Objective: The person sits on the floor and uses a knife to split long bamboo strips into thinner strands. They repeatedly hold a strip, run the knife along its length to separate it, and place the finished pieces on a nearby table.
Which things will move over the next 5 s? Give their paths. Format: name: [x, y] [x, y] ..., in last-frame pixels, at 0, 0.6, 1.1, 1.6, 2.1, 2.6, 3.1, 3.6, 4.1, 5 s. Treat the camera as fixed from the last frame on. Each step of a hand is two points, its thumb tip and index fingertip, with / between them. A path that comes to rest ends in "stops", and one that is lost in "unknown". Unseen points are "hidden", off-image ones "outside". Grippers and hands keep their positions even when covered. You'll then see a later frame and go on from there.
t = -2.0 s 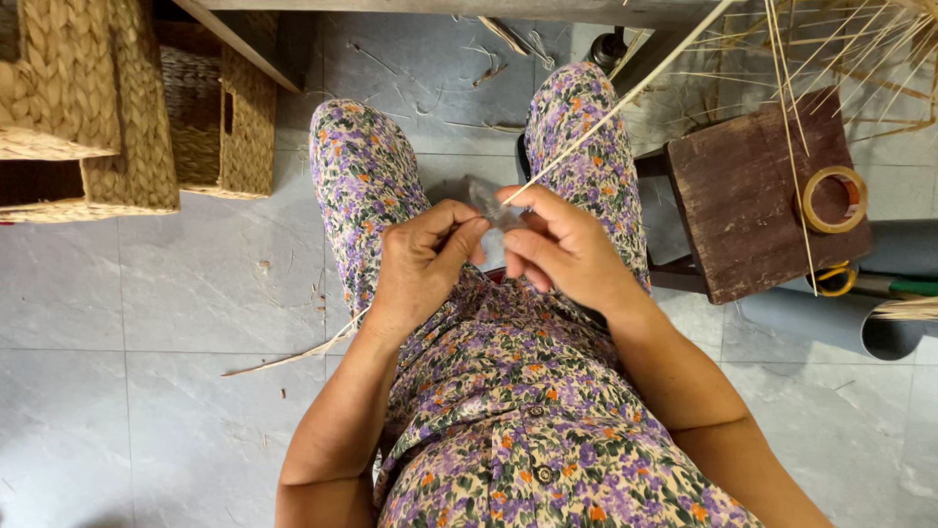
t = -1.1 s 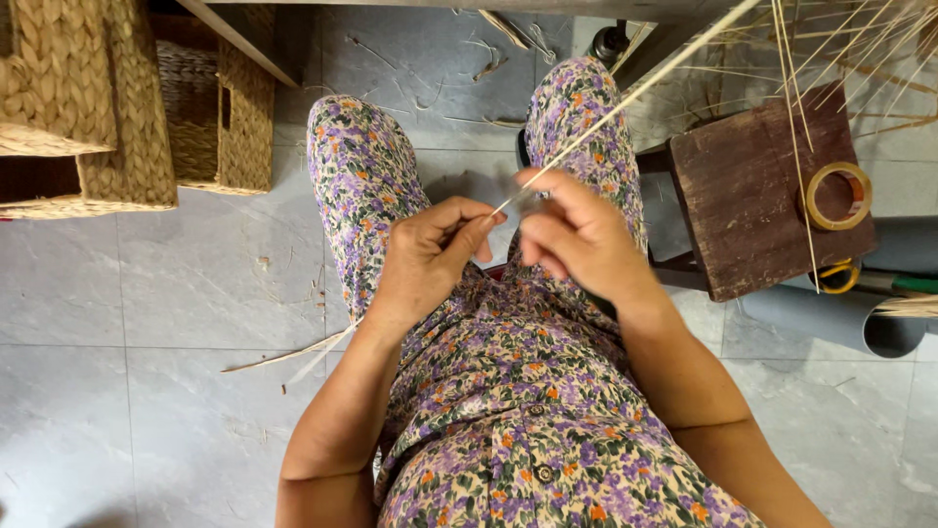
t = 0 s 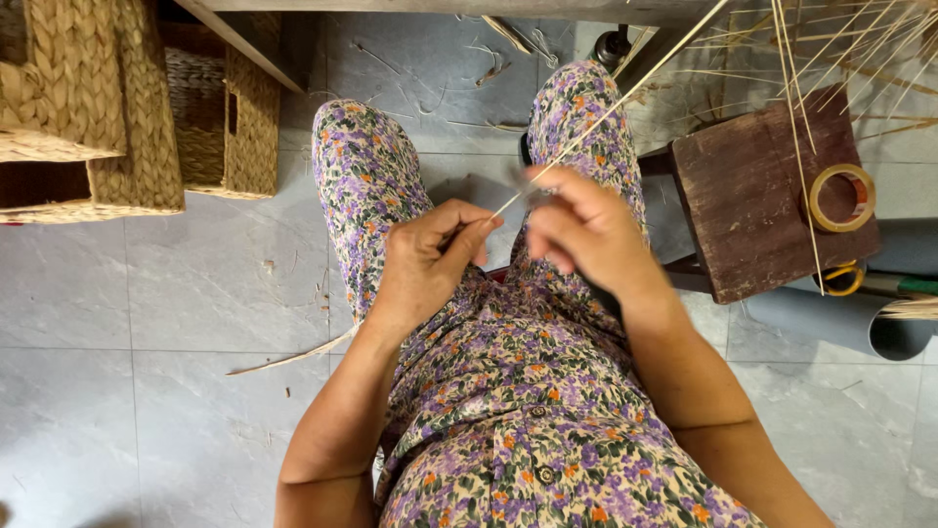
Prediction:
knife with black and red handle: [564, 246] [606, 205] [605, 208] [605, 204] [545, 238] [591, 226] [527, 247] [540, 244] [545, 235] [529, 248]
long thin bamboo strip: [535, 179] [534, 181] [533, 175] [539, 169] [530, 170] [529, 172] [522, 176] [531, 180] [531, 173] [514, 178]
left hand: [484, 225]/[493, 225] [475, 227]/[489, 216] [463, 226]/[472, 224] [468, 225]/[478, 219] [478, 219]/[482, 217] [472, 220]/[479, 220] [472, 225]/[477, 229] [475, 232]/[479, 230] [474, 233]/[484, 229] [463, 234]/[469, 231]
right hand: [539, 217]/[523, 180] [582, 178]/[574, 132] [586, 169]/[571, 135] [585, 171]/[578, 118] [526, 221]/[506, 186] [567, 191]/[552, 141] [506, 233]/[490, 200] [525, 228]/[505, 204] [531, 214]/[512, 179] [506, 230]/[489, 195]

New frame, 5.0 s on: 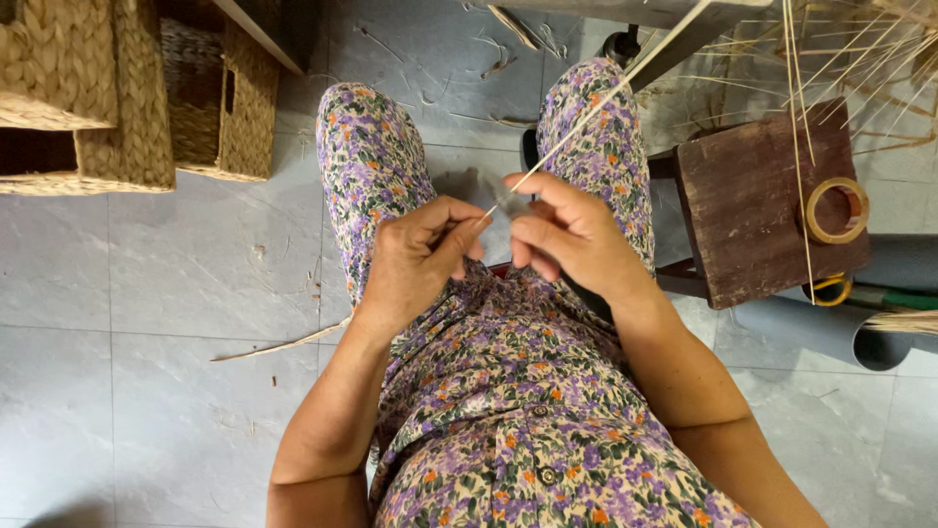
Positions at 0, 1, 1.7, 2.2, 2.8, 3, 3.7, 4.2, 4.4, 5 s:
knife with black and red handle: [542, 243] [567, 204] [572, 196] [574, 182] [540, 209] [591, 187] [509, 276] [578, 226] [685, 166] [820, 233]
long thin bamboo strip: [531, 172] [571, 94] [536, 70] [527, 91] [523, 118] [518, 125] [425, 147] outside outside outside
left hand: [476, 226]/[482, 224] [467, 208]/[476, 173] [448, 145]/[451, 129] [456, 163]/[462, 147] [469, 174]/[474, 157] [458, 183]/[465, 174] [446, 219]/[452, 207] [539, 53]/[552, 32] outside outside
right hand: [520, 224]/[504, 188] [544, 166]/[531, 126] [541, 170]/[534, 112] [546, 157]/[548, 76] [514, 199]/[523, 117] [574, 143]/[576, 80] [461, 287]/[457, 249] [529, 209]/[528, 205] [635, 149]/[629, 146] [795, 200]/[791, 207]

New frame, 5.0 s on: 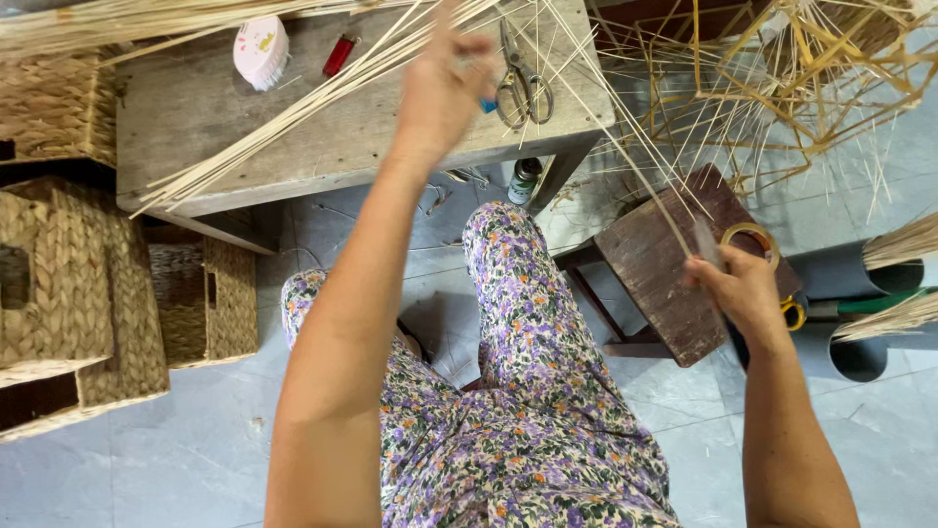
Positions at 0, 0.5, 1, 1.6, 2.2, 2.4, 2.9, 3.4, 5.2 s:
knife with black and red handle: [723, 286] [746, 276] [698, 221] [465, 173] [465, 173] [470, 164] [488, 145] [633, 119] [763, 72]
long thin bamboo strip: [594, 117] [617, 99] [592, 99] hidden hidden hidden hidden hidden hidden
bundle of bamboo strips: [337, 91] [337, 91] [337, 91] [337, 91] [337, 91] [337, 91] [375, 70] [381, 57] [363, 87]
small bunch of thin split bamboo strands: [616, 100] [599, 81] [608, 90] [586, 63] [586, 63] [586, 63] [586, 63] [591, 104] [726, 53]
left hand: [487, 58]/[461, 10] [436, 219]/[436, 199] [391, 239]/[395, 226] [397, 226]/[400, 217] [384, 184]/[387, 178] [364, 94]/[366, 92] [396, 24]/[390, 14] [391, 21]/[387, 16] unknown
right hand: [691, 265]/[692, 271] [718, 259]/[731, 262] [670, 210]/[692, 197] [442, 133]/[436, 126] [460, 120]/[446, 126] [467, 113]/[454, 117] [489, 99]/[474, 99] [623, 75]/[642, 59] outside

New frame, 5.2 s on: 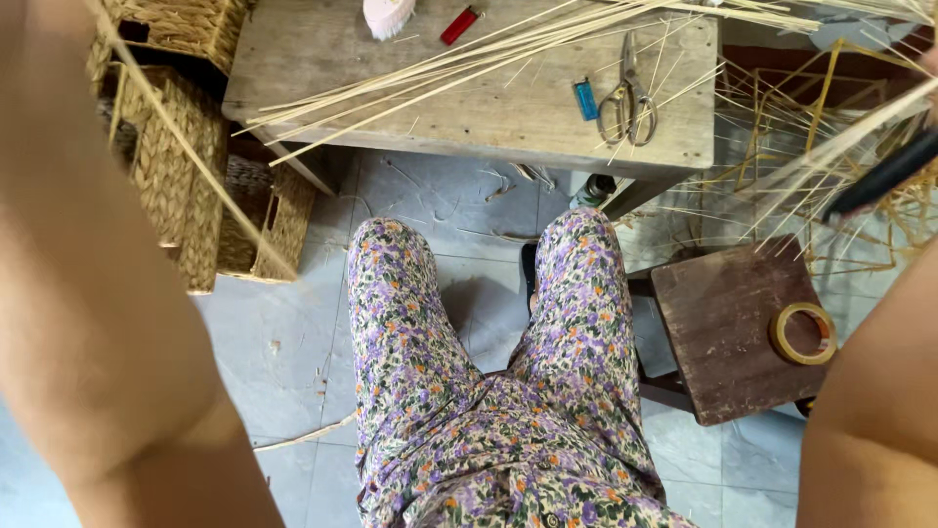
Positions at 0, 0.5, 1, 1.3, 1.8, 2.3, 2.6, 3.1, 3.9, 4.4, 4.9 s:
knife with black and red handle: [909, 161] [692, 86] [543, 34] [485, 79] [515, 59] [545, 154] [541, 155] [548, 136] [570, 129] [610, 142] [597, 152]
long wider bamboo strip: hidden [38, 189] [273, 179] [331, 147] [342, 128] [386, 85] [408, 65] [353, 37] [439, 76] [463, 84] [491, 83]
bundle of bamboo strips: [491, 56] [491, 56] [491, 56] [491, 56] [491, 56] [491, 56] [458, 65] [413, 11] outside stops
small bunch of thin split bamboo strands: [865, 129] [690, 51] outside [527, 41] [545, 14] [566, 105] [566, 107] [572, 87] [600, 83] [637, 67] [579, 92]

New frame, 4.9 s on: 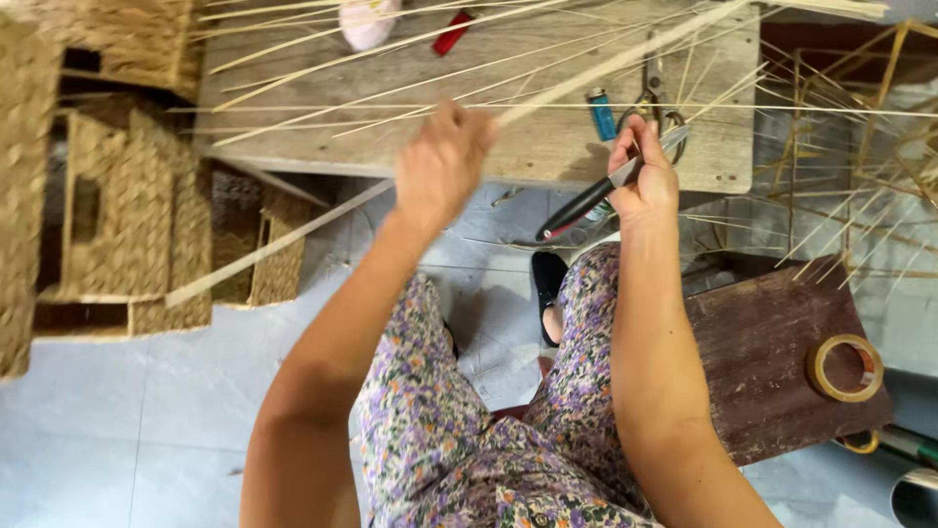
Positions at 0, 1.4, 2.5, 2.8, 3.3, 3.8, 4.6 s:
knife with black and red handle: [616, 180] [560, 414] [463, 477] [492, 461] outside outside outside
long wider bamboo strip: [491, 125] [392, 416] outside outside outside outside outside
left hand: [493, 136]/[485, 119] [291, 455]/[303, 423] [492, 444]/[485, 412] [467, 490]/[473, 468] outside/[508, 511] [500, 526]/[507, 506] outside
right hand: [657, 114]/[634, 113] [564, 406]/[531, 353] [416, 481]/[431, 484] [473, 458]/[462, 440] outside/[587, 476] outside/[537, 487] outside/[558, 509]

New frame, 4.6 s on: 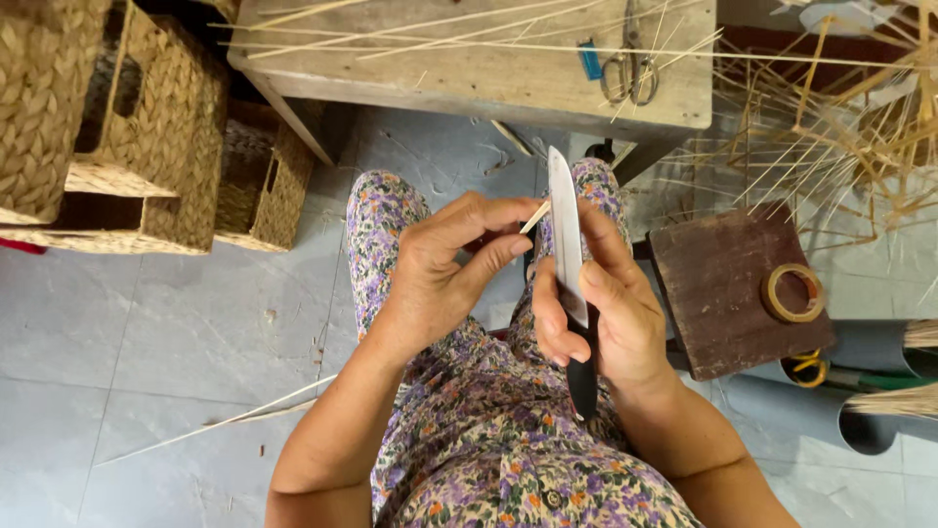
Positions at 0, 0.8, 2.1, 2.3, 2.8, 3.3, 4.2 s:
knife with black and red handle: [572, 286] [557, 284] [547, 286] [555, 285] [535, 291] [539, 283] [532, 279]
long wider bamboo strip: [337, 375] [343, 363] [348, 359] [354, 357] [360, 341] [380, 325] [458, 265]
left hand: [525, 242]/[536, 205] [510, 239]/[517, 205] [495, 238]/[502, 222] [497, 237]/[505, 224] [493, 234]/[499, 216] [483, 245]/[488, 218] [490, 241]/[497, 218]
right hand: [598, 265]/[570, 190] [582, 264]/[548, 197] [565, 253]/[532, 194] [573, 253]/[526, 197] [554, 257]/[524, 194] [553, 248]/[520, 194] [545, 239]/[515, 200]

